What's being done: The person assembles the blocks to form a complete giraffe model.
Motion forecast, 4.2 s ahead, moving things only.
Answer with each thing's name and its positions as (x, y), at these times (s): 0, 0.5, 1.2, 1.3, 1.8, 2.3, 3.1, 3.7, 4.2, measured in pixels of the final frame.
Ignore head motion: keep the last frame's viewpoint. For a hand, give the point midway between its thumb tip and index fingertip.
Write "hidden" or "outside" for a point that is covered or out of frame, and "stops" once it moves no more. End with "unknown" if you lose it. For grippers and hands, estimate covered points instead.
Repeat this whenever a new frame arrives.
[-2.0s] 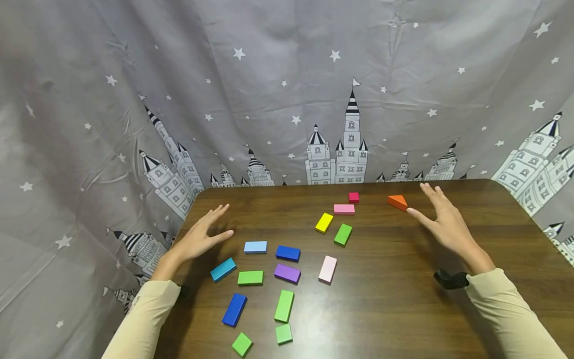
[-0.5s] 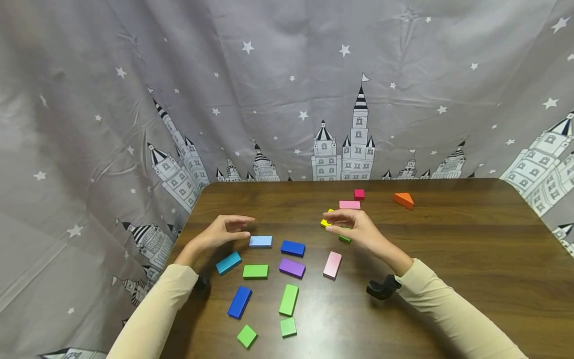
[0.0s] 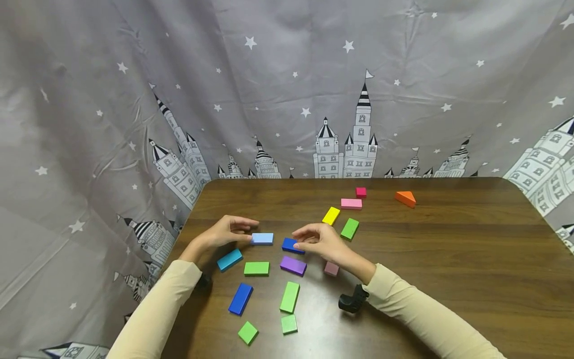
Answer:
green rectangular block: (257, 268) (257, 268) (257, 268) (257, 268) (256, 268) (258, 267) (261, 261) (262, 257) (263, 255)
left hand: (243, 230) (245, 234) (244, 236) (244, 237) (245, 238) stops
right hand: (284, 240) (268, 252) (256, 264) (256, 265) (255, 268) (256, 267) (259, 262) (259, 258) (261, 256)

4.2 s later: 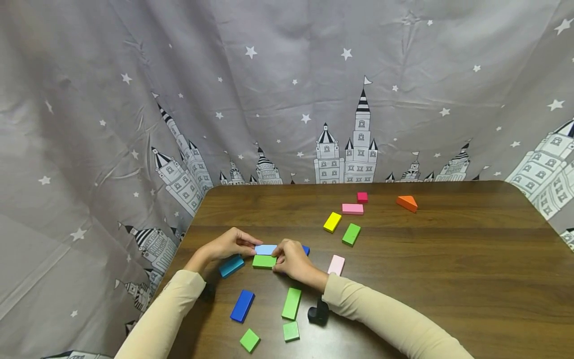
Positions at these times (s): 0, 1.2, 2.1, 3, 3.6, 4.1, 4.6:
dark blue rectangular block: (306, 250) (306, 250) hidden (298, 248) (297, 250) (294, 250) (288, 251)
right hand: (262, 262) (263, 262) (270, 248) (288, 251) (289, 251) (287, 252) (282, 253)

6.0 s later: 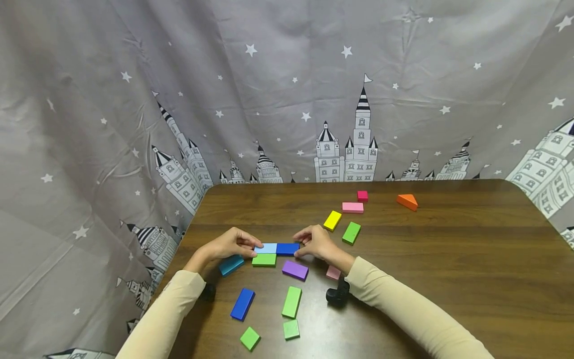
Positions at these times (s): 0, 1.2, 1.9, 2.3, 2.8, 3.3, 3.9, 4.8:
purple rectangular block: (295, 270) (295, 270) (295, 269) (295, 269) (292, 264) (291, 262) stops
right hand: (284, 247) (292, 269) (293, 272) (292, 269) (290, 266) (289, 263) (288, 261) (286, 259)

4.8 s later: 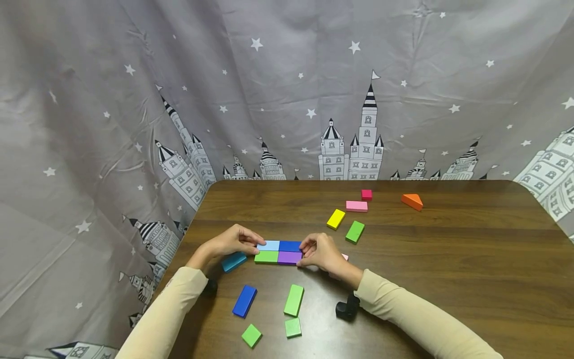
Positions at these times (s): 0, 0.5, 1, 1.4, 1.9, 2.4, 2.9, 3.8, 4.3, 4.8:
left hand: (251, 247) (251, 247) (248, 242) (237, 245) (227, 274) (227, 292) (228, 299) (230, 297) stops

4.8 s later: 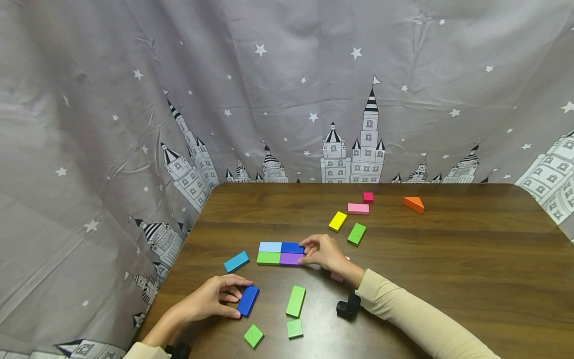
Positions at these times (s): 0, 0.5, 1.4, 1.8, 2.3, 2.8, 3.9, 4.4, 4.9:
dark blue rectangular block: (248, 300) (251, 297) (255, 285) (257, 282) (258, 279) stops
left hand: (236, 298) (239, 294) (243, 282) (245, 280) (246, 278) (247, 275) (249, 269) (253, 253) (255, 254)

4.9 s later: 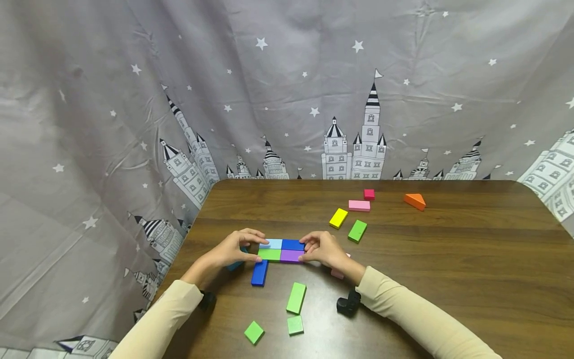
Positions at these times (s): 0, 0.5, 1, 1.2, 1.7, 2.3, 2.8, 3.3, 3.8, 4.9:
right hand: (290, 250) (290, 251) (289, 254) (288, 263) (289, 286) (288, 296) stops

